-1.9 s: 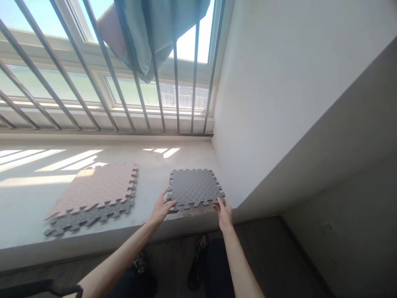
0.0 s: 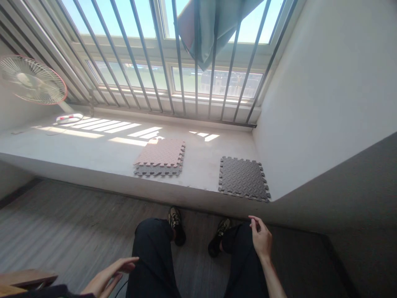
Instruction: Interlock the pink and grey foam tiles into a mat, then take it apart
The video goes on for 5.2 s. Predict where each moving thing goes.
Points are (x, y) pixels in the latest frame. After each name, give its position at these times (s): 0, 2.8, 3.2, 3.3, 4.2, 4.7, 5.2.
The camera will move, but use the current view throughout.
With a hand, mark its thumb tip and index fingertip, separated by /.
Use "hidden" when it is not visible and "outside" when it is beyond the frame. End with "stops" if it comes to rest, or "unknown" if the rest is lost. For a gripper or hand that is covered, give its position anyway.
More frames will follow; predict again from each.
pink foam tile: (161, 152) (161, 152) (162, 153) (162, 153) (166, 149) (193, 162) (198, 166)
left hand: (125, 275)/(138, 262) (171, 202)/(173, 193) (146, 160)/(134, 159) (147, 162)/(134, 161) (150, 158)/(142, 155) (174, 167)/(169, 165) (178, 171)/(174, 169)
right hand: (252, 220)/(250, 217) (240, 213)/(241, 211) unknown

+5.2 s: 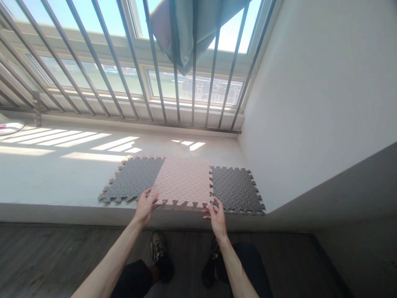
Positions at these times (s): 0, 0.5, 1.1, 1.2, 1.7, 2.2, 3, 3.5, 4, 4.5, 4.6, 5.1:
grey foam tile: (135, 179) (136, 177) (107, 179) (104, 178) (90, 171) stops
pink foam tile: hidden hidden (150, 173) (150, 173) (139, 170) (126, 171) stops
left hand: (159, 192)/(154, 190) (155, 192)/(158, 184) (140, 186)/(135, 179) (142, 187)/(137, 179) (143, 186)/(142, 179) (160, 192)/(158, 183) (178, 199)/(172, 186) (199, 210)/(204, 196) (199, 209)/(207, 198) (198, 202)/(199, 189) (197, 199)/(198, 187) (201, 201)/(202, 187)
right hand: (209, 204)/(214, 198) (213, 203)/(218, 199) (216, 202)/(221, 197) (214, 202)/(219, 197) (215, 201)/(220, 196) (212, 202)/(215, 197) (210, 209)/(210, 199) (209, 209)/(211, 199) (211, 212)/(210, 200) (208, 207)/(208, 194) (206, 204)/(208, 192) (206, 194)/(207, 186)

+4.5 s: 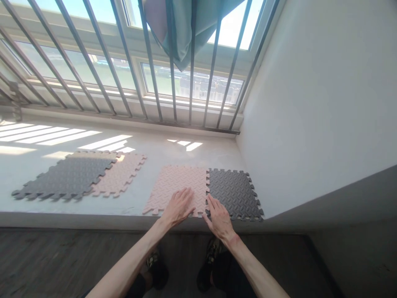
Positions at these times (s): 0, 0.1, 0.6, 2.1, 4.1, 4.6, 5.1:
grey foam tile: (68, 177) (68, 177) (68, 177) (68, 177) (56, 161) (159, 168) (215, 160)
left hand: (194, 208)/(195, 193) (193, 205)/(194, 192) (197, 207)/(199, 192) (170, 193)/(171, 181) (79, 177)/(68, 175) (177, 179)/(171, 179) (194, 174)/(189, 167)
right hand: (204, 213)/(205, 200) (203, 210)/(205, 197) (202, 200)/(204, 190) (199, 181)/(205, 172) (187, 193)/(191, 181) (184, 174)/(186, 168) (240, 165)/(240, 159)

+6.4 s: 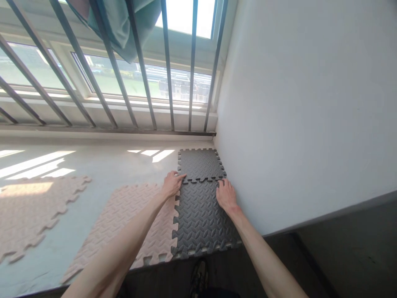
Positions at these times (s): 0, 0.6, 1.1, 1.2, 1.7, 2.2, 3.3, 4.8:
pink foam tile: (25, 211) (25, 211) (25, 211) (25, 211) (25, 211) (25, 211) (25, 211) (85, 164)
left hand: (185, 180)/(186, 175) (184, 184)/(189, 180) (186, 183)/(190, 179) (186, 183)/(190, 179) (192, 191)/(195, 182) (196, 196)/(193, 181) (83, 211)/(76, 197) (9, 188)/outside
right hand: (219, 187)/(218, 181) (221, 183)/(217, 179) (212, 185)/(207, 182) (211, 186)/(207, 184) (206, 187)/(201, 181) (209, 185)/(214, 178) (203, 194)/(208, 183) (174, 212)/(173, 198)

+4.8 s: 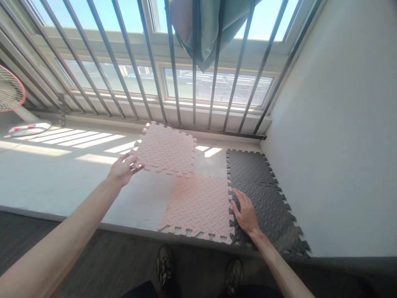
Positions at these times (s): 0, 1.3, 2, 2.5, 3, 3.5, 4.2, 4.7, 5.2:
pink foam tile: (166, 150) (207, 161) stops
left hand: (140, 158)/(134, 155) (194, 175)/(191, 168) (189, 175)/(194, 172) (193, 180)/(194, 172) (205, 185)/(206, 174) (200, 179)/(196, 168) (200, 171)/(194, 161) stops
right hand: (234, 202)/(232, 191) (226, 180)/(226, 174) (231, 186)/(224, 180) (226, 183)/(222, 179) (212, 187)/(211, 176) (219, 178)/(225, 170) (223, 170)/(226, 164) (221, 161)/(225, 159) (221, 156)/(225, 152)

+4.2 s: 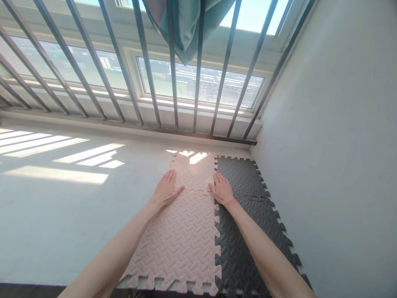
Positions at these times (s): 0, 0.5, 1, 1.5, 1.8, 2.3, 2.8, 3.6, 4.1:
left hand: (182, 186)/(175, 173) (181, 186)/(176, 173) (181, 186)/(176, 172) (181, 186)/(176, 172) (181, 186)/(176, 172) (183, 200)/(183, 188) (179, 225)/(174, 207) outside/(156, 284) outside
right hand: (210, 183)/(214, 175) (208, 172)/(212, 168) (208, 166)/(213, 160) (208, 165)/(213, 158) (198, 177)/(201, 167) (205, 205)/(210, 190) (203, 223)/(206, 204) outside outside

